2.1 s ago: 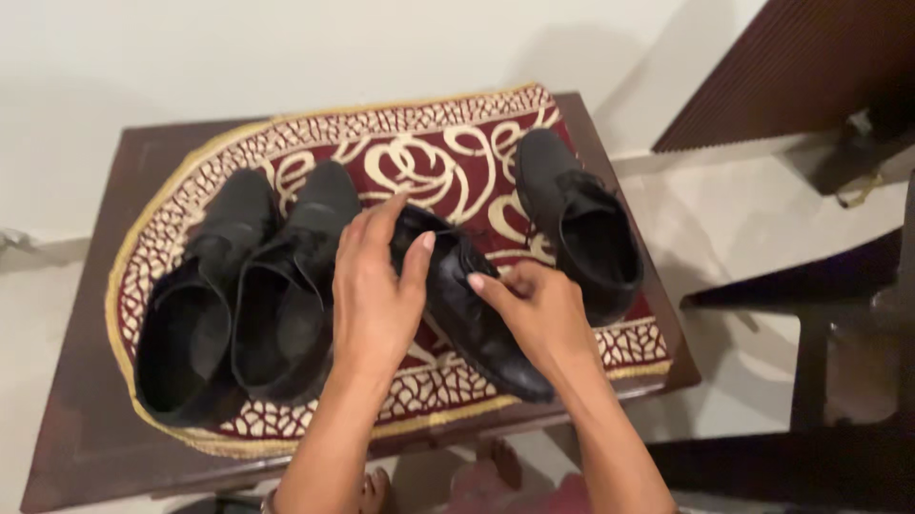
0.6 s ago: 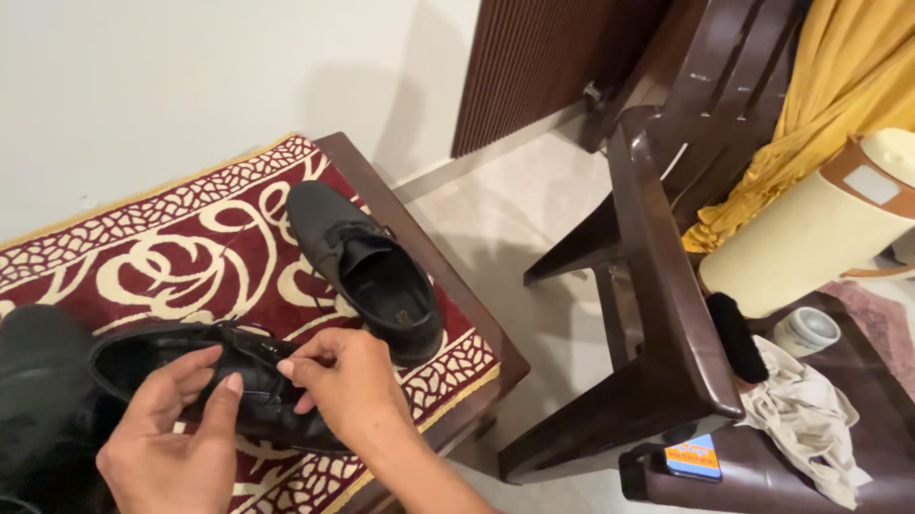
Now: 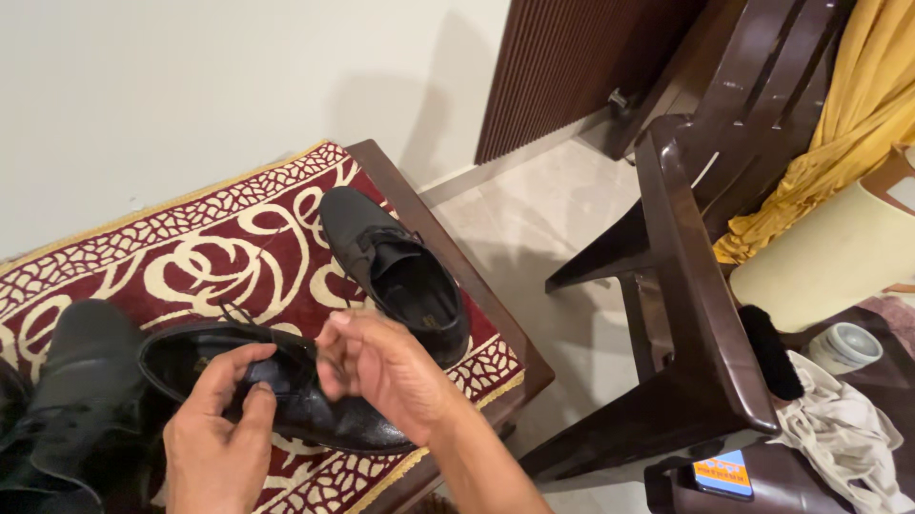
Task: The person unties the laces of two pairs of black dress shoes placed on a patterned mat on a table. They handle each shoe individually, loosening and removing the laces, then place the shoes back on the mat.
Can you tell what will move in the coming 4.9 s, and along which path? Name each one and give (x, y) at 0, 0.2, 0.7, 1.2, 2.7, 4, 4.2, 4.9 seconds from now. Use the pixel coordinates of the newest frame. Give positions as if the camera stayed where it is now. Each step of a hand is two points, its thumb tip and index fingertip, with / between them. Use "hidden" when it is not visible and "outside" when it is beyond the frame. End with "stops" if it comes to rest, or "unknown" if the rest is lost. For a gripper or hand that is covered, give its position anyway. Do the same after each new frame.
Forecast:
black dress shoe: (279, 388) (281, 391) (281, 390) (285, 389) (232, 361) (247, 410) stops
black shoelace: (274, 337) (286, 347) (307, 353) (333, 329) hidden (403, 253) (287, 341) (316, 379)
left hand: (264, 388)/(265, 349) (260, 394)/(259, 342) (262, 391)/(259, 338) (260, 394)/(258, 340) (292, 390)/(276, 354) (360, 420)/(376, 409) (144, 407)/(175, 388) (204, 494)/(201, 513)
right hand: (339, 315)/(322, 344) (336, 356)/(345, 364) (342, 325)/(334, 351) (385, 294)/(375, 323) (287, 391)/(254, 376) (405, 261)/(385, 249) (378, 286)/(368, 272) (330, 363)/(340, 371)

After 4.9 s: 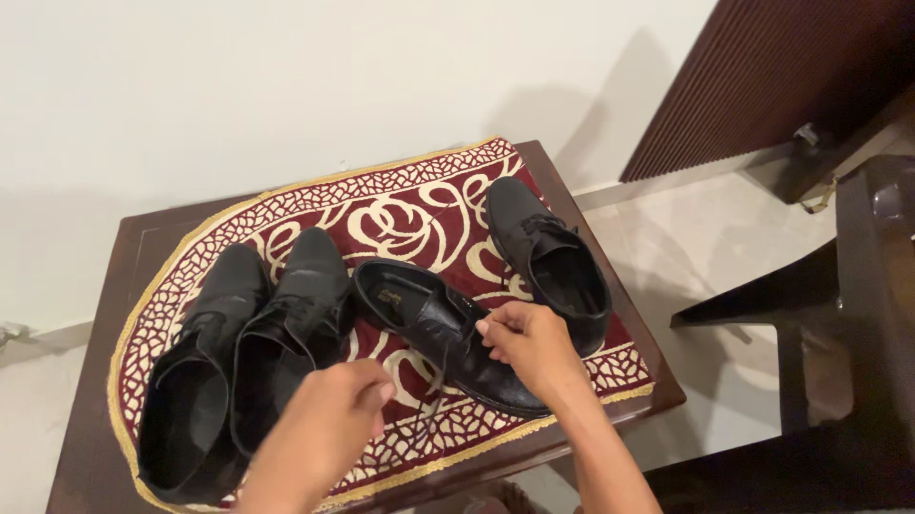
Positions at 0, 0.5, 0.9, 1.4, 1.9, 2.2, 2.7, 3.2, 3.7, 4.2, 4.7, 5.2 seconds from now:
black shoelace: (469, 333) (463, 322) (470, 326) (486, 312) (488, 310) (471, 310) (490, 317) (472, 312) (494, 305) (467, 311) (490, 306) (503, 301)
left hand: (385, 391)/(378, 405) (435, 315)/(428, 291) (434, 327)/(430, 301) (430, 330)/(424, 303) (431, 331)/(424, 305) (431, 331)/(425, 304) (430, 330)/(424, 304) (430, 331)/(424, 304) (429, 330)/(423, 305) (429, 329)/(423, 304) (428, 330)/(422, 304) (424, 339)/(419, 319)
right hand: (485, 322)/(487, 332) (472, 320)/(476, 340) (488, 319)/(479, 329) (558, 278)/(555, 283) (521, 284)/(537, 273) (484, 316)/(474, 284) (525, 288)/(522, 293) (494, 306)/(483, 284) (538, 271)/(534, 269) (489, 316)/(475, 291) (521, 282)/(514, 281) (549, 267)/(550, 269)

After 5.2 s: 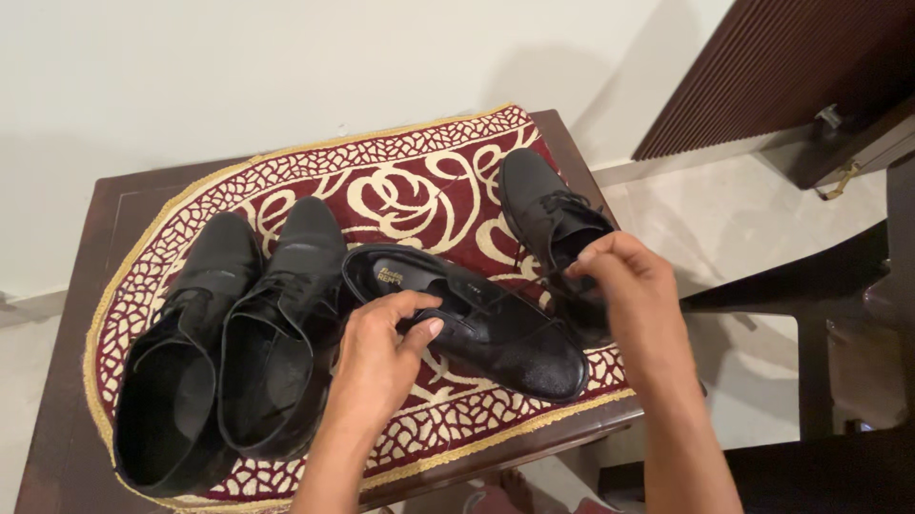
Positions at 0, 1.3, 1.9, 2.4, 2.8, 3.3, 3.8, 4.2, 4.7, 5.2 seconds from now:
black shoelace: (526, 290) (468, 309) (484, 306) (520, 286) (482, 336) (479, 339) (517, 309) (545, 291) (551, 237) (472, 321)
left hand: (435, 328)/(429, 305) (440, 345)/(438, 333) (453, 325)/(424, 334) (463, 323)/(454, 300) (447, 317)/(448, 301) (445, 313)/(448, 295) (448, 317)/(448, 290) (542, 348)/(542, 335) (346, 277)/(353, 265) (410, 279)/(433, 272)
right hand: (580, 254)/(580, 255) (482, 301)/(479, 294) (501, 297)/(505, 287) (574, 243)/(575, 229) (494, 346)/(504, 328) (479, 353)/(501, 345) (561, 267)/(558, 269) (621, 239)/(617, 252) (817, 200)/(794, 209) (445, 341)/(446, 327)

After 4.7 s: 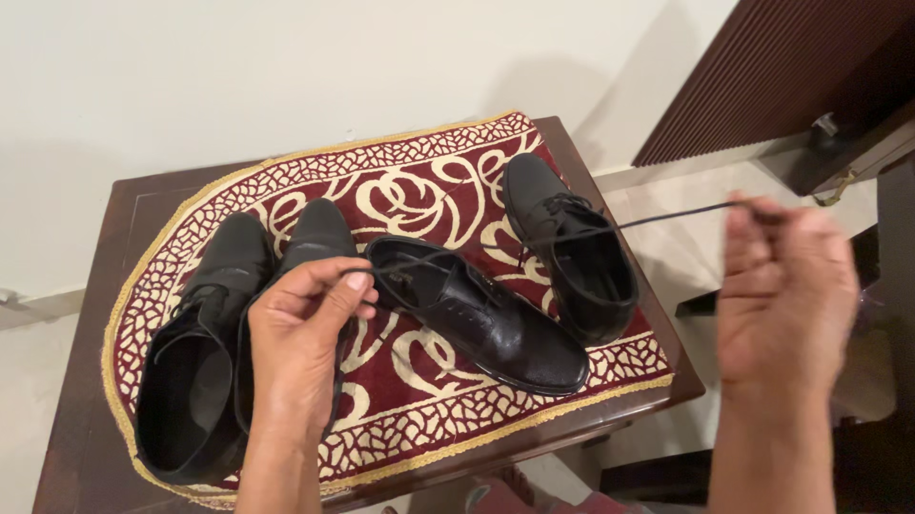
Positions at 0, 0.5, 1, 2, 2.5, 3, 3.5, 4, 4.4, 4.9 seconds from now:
black dress shoe: (478, 314) (478, 314) (463, 314) (468, 316) (483, 320) (481, 320) (492, 288) (503, 205) (519, 192) (510, 207)
black dress shoe: (570, 248) (570, 248) (570, 248) (570, 248) (570, 248) (588, 244) (680, 229) (670, 233) (661, 238) (517, 281)
black shoelace: (555, 238) (478, 321) (501, 90) (406, 202) stops
left hand: (361, 275)/(367, 264) (423, 277)/(444, 270) (449, 323)/(441, 284) (459, 329)/(436, 277) (440, 343)/(437, 296) (427, 335)/(434, 300) (484, 311)/(475, 310) (534, 223)/(536, 211) (561, 207)/(554, 213) (450, 260)/(411, 250)
right hand: (805, 202)/(784, 211) (454, 336)/(455, 324) (485, 48)/(500, 33) (476, 156)/(476, 145) (567, 311)/(589, 275) (581, 296)/(588, 280) (668, 264)/(681, 248) (666, 266)/(670, 251) (664, 269)/(669, 250) (565, 344)/(559, 314)

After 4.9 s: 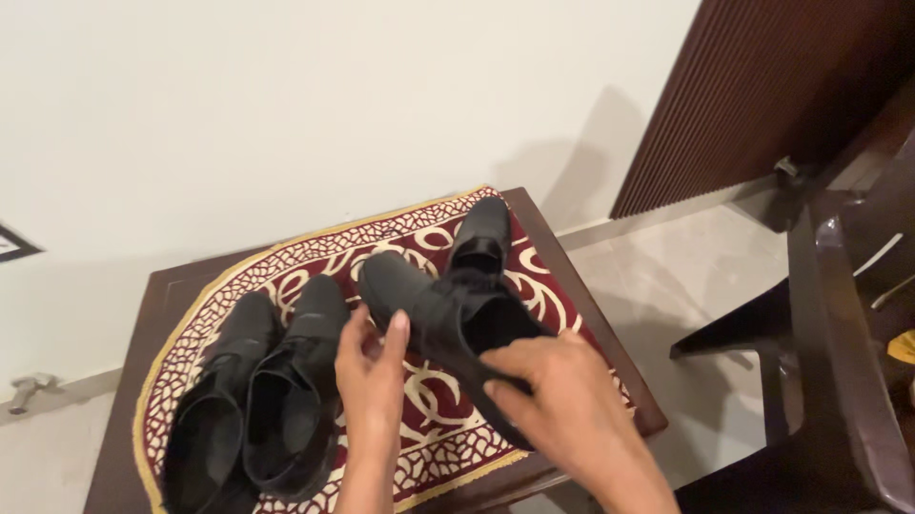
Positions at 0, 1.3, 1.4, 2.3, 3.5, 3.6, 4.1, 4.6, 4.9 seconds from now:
black dress shoe: (460, 331) (417, 382) (415, 382) (430, 382) stops
black shoelace: (455, 293) (455, 293) (394, 374) (397, 380) (422, 370) (423, 371) (425, 368) (429, 361) (430, 361)
left hand: (400, 316)/(369, 308) (394, 373)/(385, 362) (396, 374)/(390, 364) (399, 387)/(399, 380) (441, 379)/(425, 364) (442, 380)/(433, 371) (436, 385)/(431, 366) (445, 372)/(436, 365) (448, 376)/(431, 363)
right hand: (493, 389)/(489, 361) (422, 399)/(437, 410) (427, 375)/(425, 391) (434, 413)/(434, 388) (457, 383)/(466, 380) (458, 378)/(467, 369) (464, 374)/(475, 346) (464, 362)/(463, 351) (464, 362)/(463, 351)

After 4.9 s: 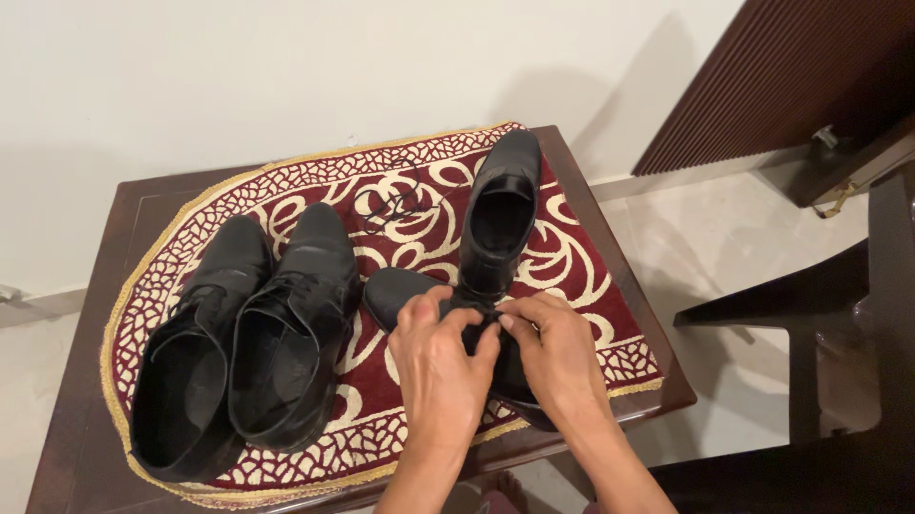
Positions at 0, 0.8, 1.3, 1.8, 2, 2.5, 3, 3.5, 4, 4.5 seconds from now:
black shoelace: (488, 313) (458, 318) (485, 310) (465, 319) (463, 326) (468, 326) (463, 323) (455, 331) (458, 328) (466, 322)
left hand: (491, 331)/(474, 317) (427, 323)/(422, 297) (494, 329)/(485, 315) (420, 297)/(425, 303) (413, 296)/(408, 289) (473, 366)/(448, 364) (467, 349)/(442, 326) (453, 363)/(445, 359) (453, 362)/(445, 354) (453, 353)/(445, 355)
right hand: (508, 319)/(506, 308) (507, 312)/(505, 301) (507, 314)/(507, 304) (511, 308)/(513, 299) (512, 307)/(513, 296) (499, 315)/(504, 294) (488, 357)/(472, 319) (493, 341)/(477, 334) (461, 344)/(467, 341) (499, 309)/(491, 317)

